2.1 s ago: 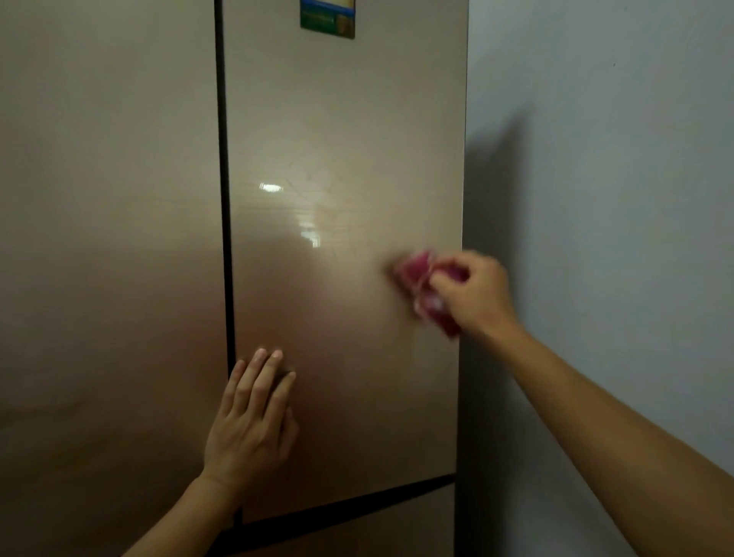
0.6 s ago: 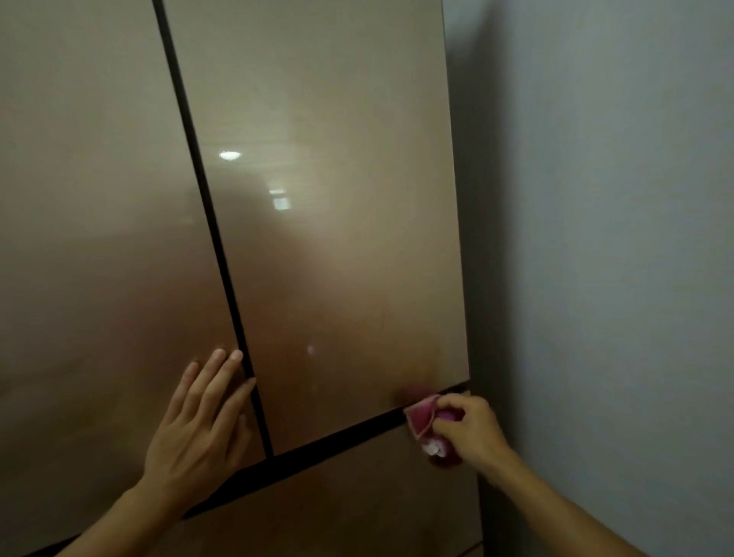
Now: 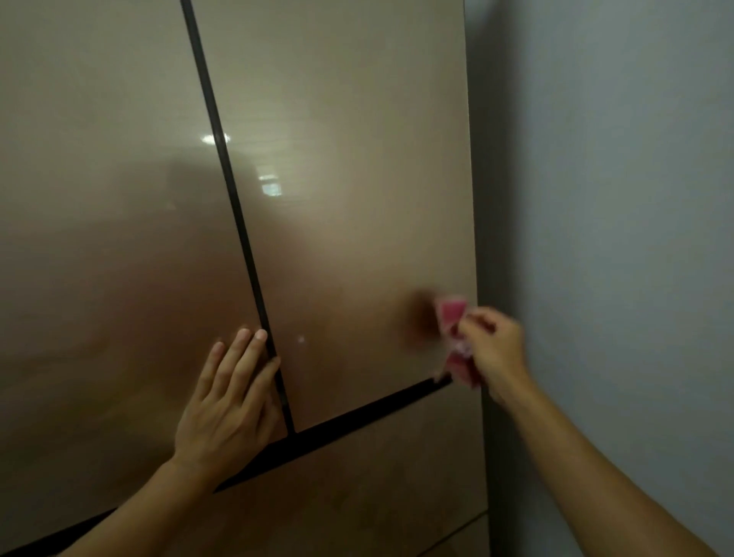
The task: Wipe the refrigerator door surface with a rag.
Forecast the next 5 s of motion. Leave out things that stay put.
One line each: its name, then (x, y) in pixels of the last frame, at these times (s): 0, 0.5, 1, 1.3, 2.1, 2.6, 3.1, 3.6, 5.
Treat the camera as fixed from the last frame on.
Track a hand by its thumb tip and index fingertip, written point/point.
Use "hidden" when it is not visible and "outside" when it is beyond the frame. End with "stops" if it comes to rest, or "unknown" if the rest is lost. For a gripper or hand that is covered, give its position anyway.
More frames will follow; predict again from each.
pink cleaning rag: (458, 339) (398, 398) (354, 431) (425, 244) (281, 369) (335, 379) (263, 475) (181, 524) (78, 289)
left hand: (272, 386)/(272, 348) (273, 386)/(273, 347) (275, 386)/(273, 351) (273, 387)/(274, 351) (184, 453)/(182, 401) (193, 456)/(182, 400) (171, 469)/(172, 423) (31, 519)/(25, 465) (54, 517)/(47, 471)
right hand: (459, 326)/(454, 322) (391, 386)/(387, 374) (353, 414)/(338, 398) (426, 240)/(428, 223) (288, 380)/(280, 355) (337, 391)/(339, 371) (264, 468)/(251, 457) (196, 515)/(174, 511) (78, 284)/(80, 257)

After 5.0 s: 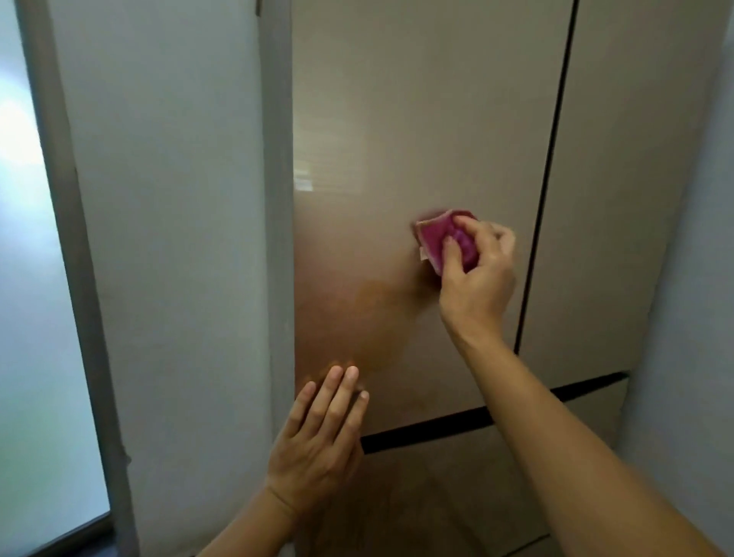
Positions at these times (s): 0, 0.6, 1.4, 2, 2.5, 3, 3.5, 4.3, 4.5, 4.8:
pink cleaning rag: (444, 242) (391, 239) (379, 432) (373, 478) (380, 474) (407, 475) (405, 456) (376, 427) (305, 482) (324, 520)
left hand: (353, 424)/(359, 384) (339, 443)/(350, 402) (314, 480)/(330, 439) (325, 524)/(341, 480) (330, 535)/(343, 490) (327, 543)/(347, 490) (321, 542)/(345, 497) outside outside outside
right hand: (451, 238)/(455, 218) (394, 238)/(398, 221) (376, 437)/(368, 430) (365, 482)/(359, 468) (374, 471)/(369, 460) (407, 479)/(401, 474) (404, 447)/(403, 448) (384, 424)/(375, 407) (309, 493)/(301, 474) (340, 512)/(326, 500)

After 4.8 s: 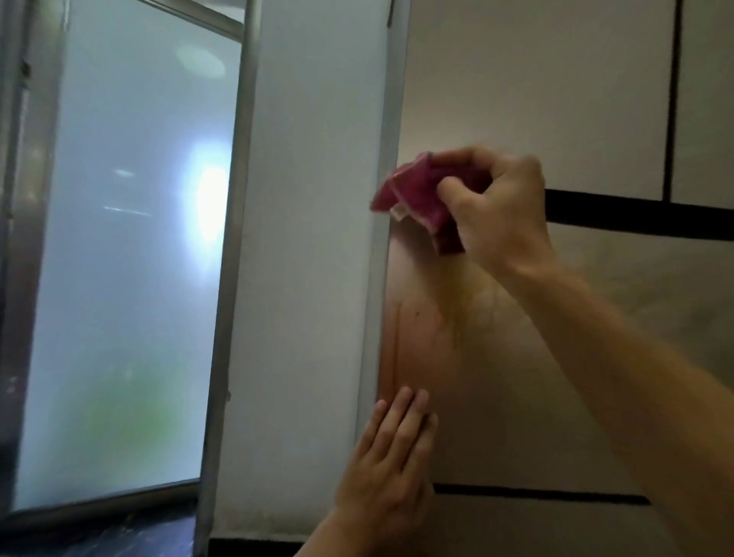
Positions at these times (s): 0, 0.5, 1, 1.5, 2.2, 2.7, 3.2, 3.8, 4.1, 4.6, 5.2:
pink cleaning rag: (422, 198) (428, 221) (628, 243) (445, 254) (529, 227) (522, 249) (477, 267) (579, 350) (714, 237) (690, 370) (712, 310)
left hand: (421, 459)/(429, 408) (422, 457)/(429, 406) (423, 464)/(430, 408) (423, 461)/(430, 408) (421, 461)/(428, 407) (423, 463)/(429, 407) (425, 467)/(427, 406) (551, 483)/(565, 444) (593, 468)/(588, 426) (592, 463)/(580, 427) (588, 466)/(581, 429)
right hand: (441, 175)/(427, 151) (451, 213)/(427, 189) (631, 250)/(634, 228) (466, 254)/(454, 227) (556, 249)/(550, 231) (542, 268)/(528, 247) (495, 277)/(480, 248) (602, 355)/(587, 341) outside/(717, 223) (716, 352)/(694, 349) (729, 313)/(717, 300)

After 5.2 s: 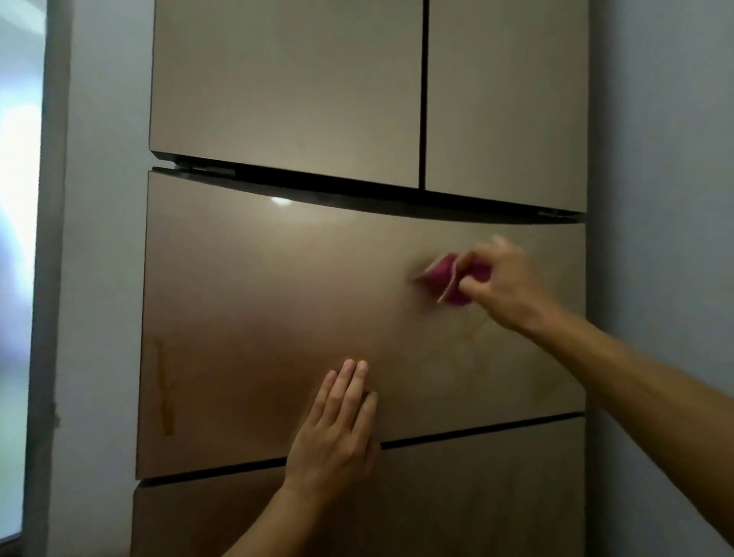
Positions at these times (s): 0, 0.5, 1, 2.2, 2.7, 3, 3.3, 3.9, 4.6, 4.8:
pink cleaning rag: (450, 278) (471, 345) (477, 375) (559, 262) (571, 236) (573, 380) (581, 236) (586, 304) (536, 351) (515, 448)
left hand: (368, 422)/(367, 391) (370, 421)/(367, 392) (384, 421)/(384, 393) (452, 399)/(448, 369) stops
right hand: (460, 279)/(452, 269) (469, 338)/(465, 338) (477, 365)/(475, 365) (557, 274)/(555, 261) (566, 229)/(571, 244) (575, 385)/(585, 388) (589, 235)/(584, 230) (587, 306)/(587, 296) (548, 359)/(541, 352) (513, 432)/(504, 426)

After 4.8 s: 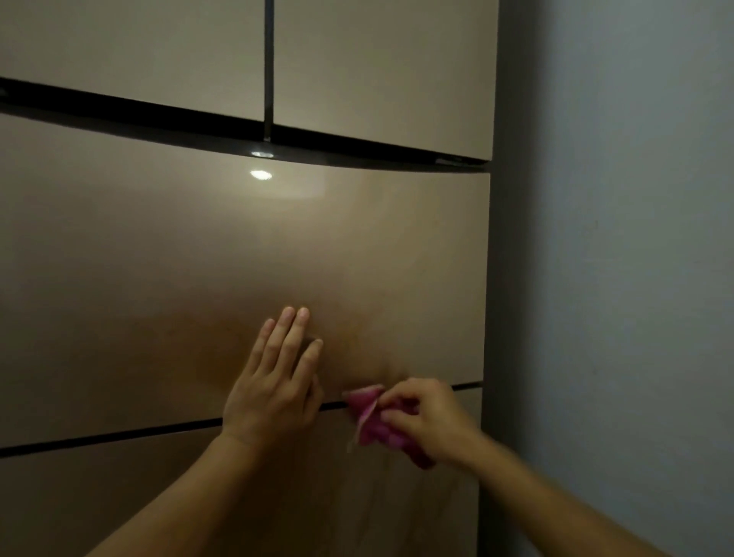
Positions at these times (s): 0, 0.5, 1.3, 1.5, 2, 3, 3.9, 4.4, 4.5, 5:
pink cleaning rag: (382, 421) (381, 341) (358, 377) (391, 272) (348, 268) (227, 388) (175, 358) (193, 277) (156, 368) (151, 356)
left hand: (315, 366)/(314, 335) (317, 365)/(315, 337) (218, 422)/(223, 378) (218, 424)/(223, 379) (218, 423)/(224, 380) (75, 440)/(87, 390) (73, 449)/(91, 398) (80, 453)/(94, 402) (79, 453)/(93, 399) outside
right hand: (384, 404)/(374, 397) (386, 345)/(383, 328) (353, 352)/(344, 335) (404, 273)/(411, 263) (350, 259)/(358, 240) (242, 358)/(237, 319) (170, 369)/(188, 339) (192, 300)/(197, 266) (168, 389)/(152, 358) (155, 383)/(143, 342)

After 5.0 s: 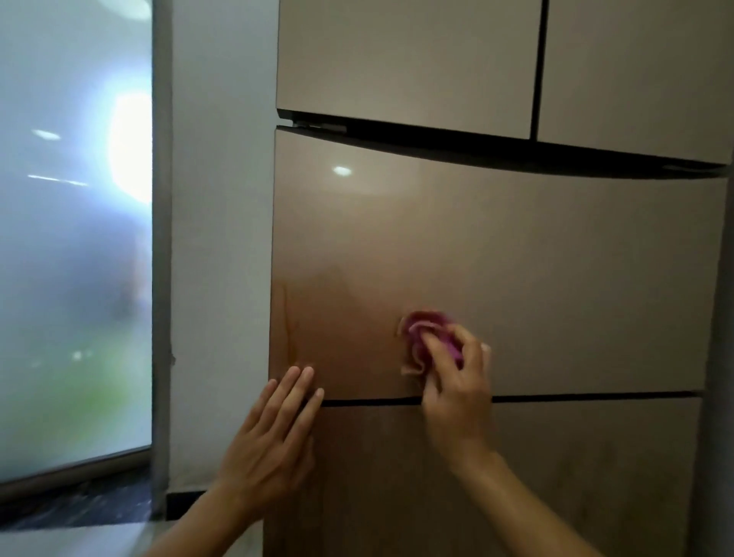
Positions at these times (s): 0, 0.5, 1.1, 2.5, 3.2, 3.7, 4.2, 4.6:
pink cleaning rag: (428, 340) (421, 280) (349, 291) (311, 260) (325, 441) (271, 381) (265, 431) (362, 376)
left hand: (315, 427)/(317, 382) (320, 434)/(322, 384) (316, 442)/(324, 389) (298, 480)/(310, 435) outside/(308, 512) outside/(305, 529) outside/(299, 554) outside
right hand: (429, 363)/(426, 328) (421, 307)/(421, 275) (354, 308)/(347, 276) (320, 263)/(303, 240) (329, 469)/(316, 447) (289, 398)/(266, 380) (272, 452)/(256, 435) (366, 402)/(362, 368)

